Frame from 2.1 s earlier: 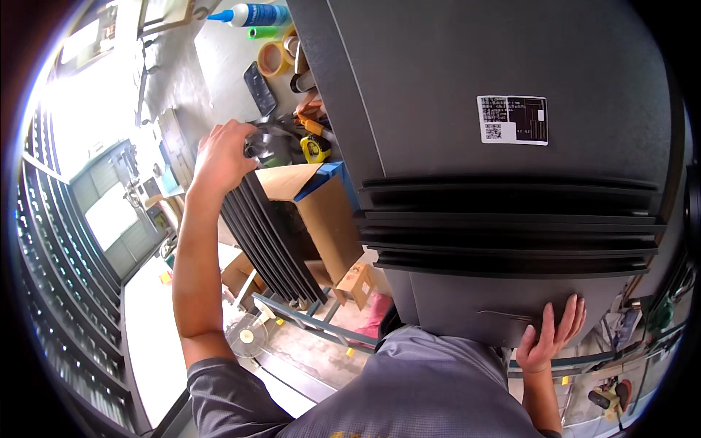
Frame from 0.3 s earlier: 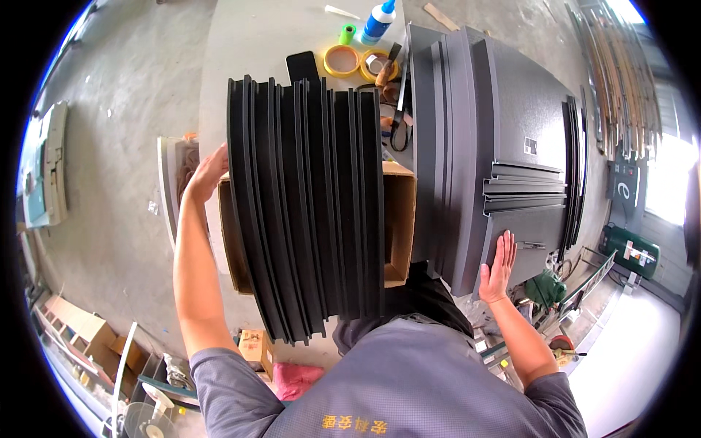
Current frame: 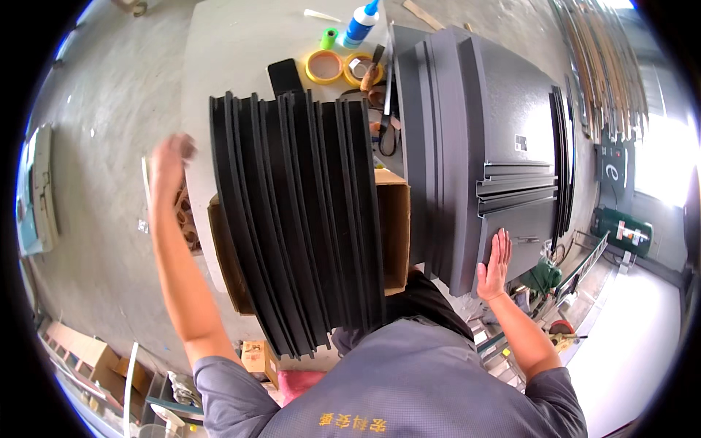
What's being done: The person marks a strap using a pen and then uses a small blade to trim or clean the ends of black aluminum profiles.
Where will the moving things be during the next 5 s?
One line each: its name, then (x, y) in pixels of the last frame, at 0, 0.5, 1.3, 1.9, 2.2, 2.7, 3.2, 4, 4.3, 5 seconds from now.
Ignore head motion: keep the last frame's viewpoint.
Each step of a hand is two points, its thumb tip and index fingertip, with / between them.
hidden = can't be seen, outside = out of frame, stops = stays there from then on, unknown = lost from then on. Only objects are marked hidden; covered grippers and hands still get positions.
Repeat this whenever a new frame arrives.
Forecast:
black marker pen: hidden hidden hidden hidden hidden hidden (516, 217) (539, 248) (553, 211) (553, 200)
black marker cap: hidden hidden hidden hidden hidden hidden hidden (537, 261) (533, 250) (522, 225)
thin dark strap: (388, 120) (388, 120) (388, 120) (388, 120) (353, 103) (402, 116) (575, 249) (547, 250) (539, 218) (544, 222)
left hand: (190, 134)/(198, 143) (371, 117)/(379, 111) (373, 115)/(360, 108) (347, 109)/(331, 111) (354, 131)/(341, 122) (346, 97)/(331, 98) (509, 204)/(499, 194) (532, 268)/(520, 264) (516, 237)/(509, 235) (532, 223)/(510, 226)
right hand: (480, 263)/(497, 235) (474, 262)/(491, 234) (469, 264)/(488, 235) (468, 259)/(486, 231) (467, 263)/(482, 236) (476, 271)/(492, 247) (514, 252)/(535, 219) (551, 242)/(545, 246) (558, 208)/(551, 208) (551, 200)/(554, 192)

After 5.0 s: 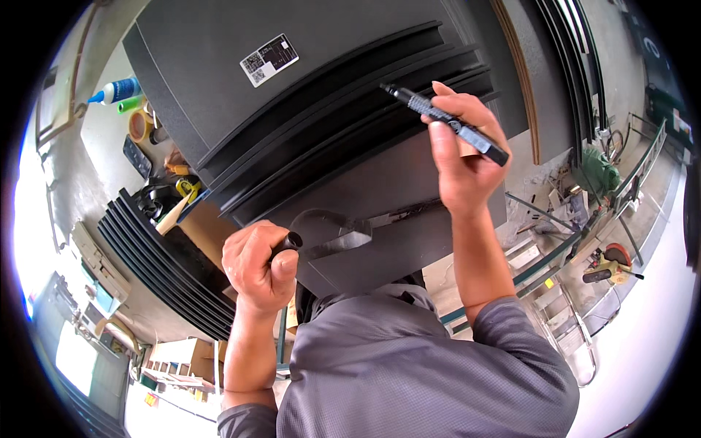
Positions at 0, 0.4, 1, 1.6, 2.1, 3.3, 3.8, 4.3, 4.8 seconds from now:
black marker pen: (447, 123) (451, 131) (449, 133) (449, 132) (468, 124) (437, 136) (455, 143) (444, 145) (445, 144)
black marker cap: (287, 243) (291, 212) (295, 212) (293, 213) (294, 218) (292, 214) (292, 222) stops
thin dark strap: (334, 230) (332, 196) stops
left hand: (296, 241)/(282, 240) (320, 207)/(290, 208) (320, 213)/(288, 209) (318, 212)/(288, 211) (310, 220)/(285, 214) (319, 215)/(286, 210) (318, 225)/(286, 218) (319, 232)/(286, 224) (319, 235)/(287, 223)
right hand: (440, 122)/(442, 99) (436, 128)/(439, 112) (436, 130)/(439, 113) (438, 131)/(439, 113) (446, 133)/(448, 111) (416, 146)/(414, 113) (422, 136)/(439, 119) (415, 139)/(426, 121) (416, 138)/(428, 121)

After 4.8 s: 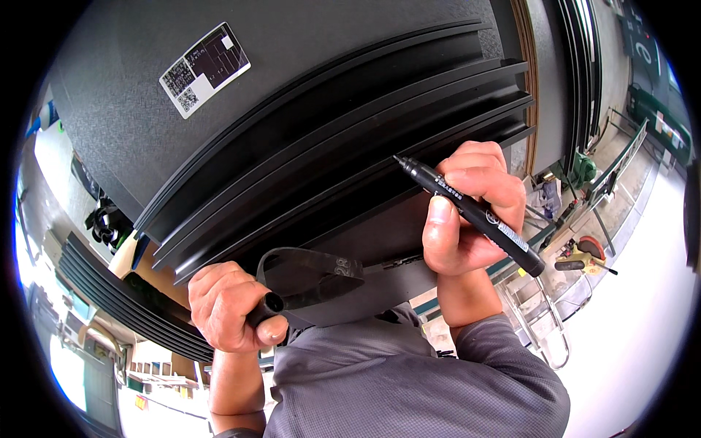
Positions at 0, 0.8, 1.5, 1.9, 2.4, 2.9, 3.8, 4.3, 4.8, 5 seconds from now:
black marker pen: (470, 214) (467, 216) (450, 282) (395, 349) (344, 391) (100, 277) hidden hidden hidden hidden
black marker cap: (266, 308) (266, 309) (271, 298) (281, 370) (286, 411) (127, 310) hidden hidden hidden hidden
thin dark strap: (314, 269) (316, 269) (316, 243) (300, 252) (275, 301) (193, 274) (156, 204) stops
left hand: (303, 327)/(258, 292) (304, 325)/(259, 292) (322, 305)/(262, 283) (330, 377)/(272, 361) (322, 399)/(281, 395) (121, 304)/(141, 299) (243, 244)/(179, 190) (232, 244)/(185, 189) stops
right hand: (427, 193)/(452, 180) (426, 195)/(448, 182) (426, 298)/(402, 247) (398, 365)/(372, 330) (338, 413)/(324, 399) (306, 282)/(313, 233) (289, 254)/(294, 180) (267, 284)/(256, 211) (426, 172)/(468, 96) (280, 272)/(269, 213)

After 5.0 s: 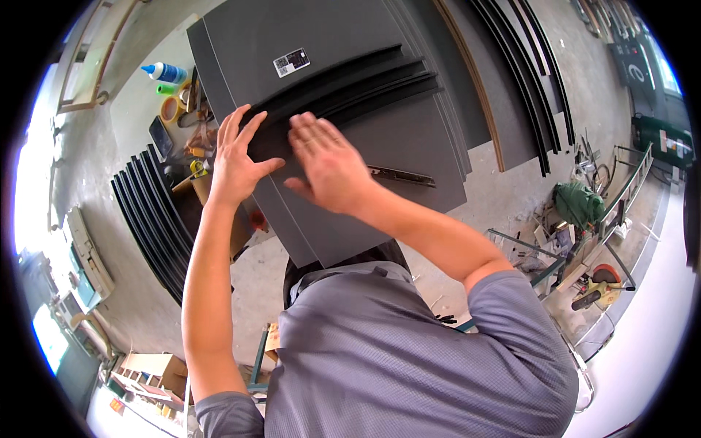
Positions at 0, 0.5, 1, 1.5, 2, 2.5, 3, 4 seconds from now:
black aluminum profile: (336, 93) (336, 93) (336, 93) (336, 93) (345, 111) (335, 97) stops
black aluminum profile: (350, 111) (350, 111) (350, 111) (350, 111) (352, 130) (358, 130) (371, 134) (345, 110)
left hand: (277, 163)/(263, 115) (278, 164)/(263, 114) (278, 163)/(263, 116) (285, 156)/(258, 104) (318, 165)/(302, 119) (303, 142)/(300, 125) (316, 177)/(310, 149) (313, 162)/(300, 125)
right hand: (300, 172)/(305, 126) (302, 156)/(310, 124) (306, 170)/(307, 123) (342, 145)/(359, 97) (366, 157)/(372, 112) (378, 155)/(373, 129) (392, 138)/(408, 101) (386, 163)/(389, 131)

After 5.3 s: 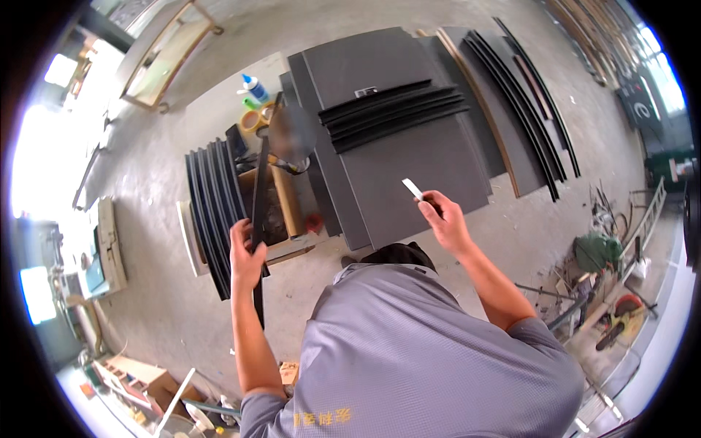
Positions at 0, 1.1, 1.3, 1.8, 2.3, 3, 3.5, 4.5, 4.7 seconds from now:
utility knife: (423, 198) (449, 243) (467, 229) (499, 222) (447, 212) (375, 242) (413, 244) (433, 240) (426, 243)
black aluminum profile: (260, 214) (276, 140) (333, 80) (364, 74) (364, 74) (364, 74) hidden hidden hidden
black aluminum profile: (233, 197) (233, 197) (233, 197) (233, 197) (239, 199) (352, 259) (351, 294) (358, 312) (365, 304)
left hand: (265, 244)/(252, 224) (287, 156)/(265, 135) (334, 91)/(332, 71) (301, 102)/(286, 90) (252, 216)/(244, 215) (361, 265)/(352, 236) (372, 275)/(359, 267) (376, 286)/(361, 278) (373, 282)/(359, 286)
right hand: (419, 205)/(419, 202) (448, 249)/(445, 245) (468, 237)/(464, 234) (496, 224)/(492, 220) (442, 208)/(435, 213) (390, 237)/(383, 237) (415, 245)/(420, 244) (426, 243)/(433, 243) (425, 248)/(425, 247)

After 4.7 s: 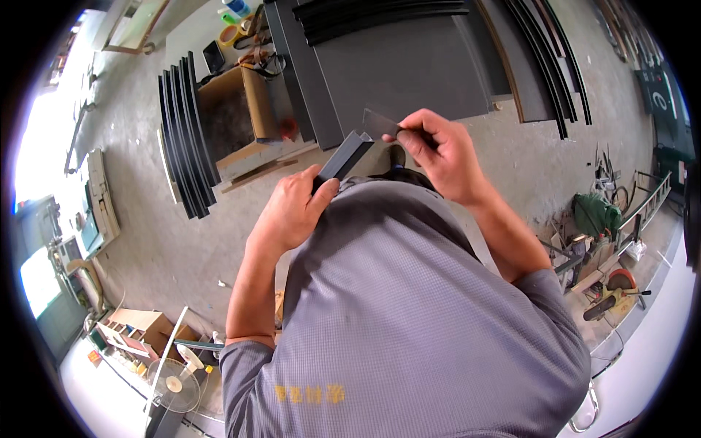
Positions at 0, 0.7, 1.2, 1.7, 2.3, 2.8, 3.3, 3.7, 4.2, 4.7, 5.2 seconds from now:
utility knife: (403, 131) (422, 124) (406, 117) (396, 125) (405, 142) (403, 146) (404, 140) (393, 164) (392, 162) (398, 141) (381, 147)
black aluminum profile: (312, 197) (316, 204) (316, 198) (314, 197) (295, 198) (298, 201) (300, 196) (298, 202) (301, 199) (307, 201) (320, 191)
left hand: (336, 179)/(322, 187) (341, 164)/(334, 184) (340, 163)/(338, 182) (336, 165)/(345, 177) (338, 178)/(331, 170) (342, 180)/(333, 174) (342, 187)/(332, 166) (349, 194)/(334, 162) (345, 198)/(335, 162) (343, 194)/(335, 170) (332, 183)/(334, 176)
right hand: (400, 136)/(401, 135) (408, 130)/(414, 126) (397, 128)/(401, 126) (386, 133)/(389, 132) (397, 145)/(407, 144) (398, 154)/(408, 152) (399, 148)/(407, 147) (393, 165)/(402, 160) (391, 165)/(400, 163) (400, 142)/(410, 138) (378, 146)/(387, 149)

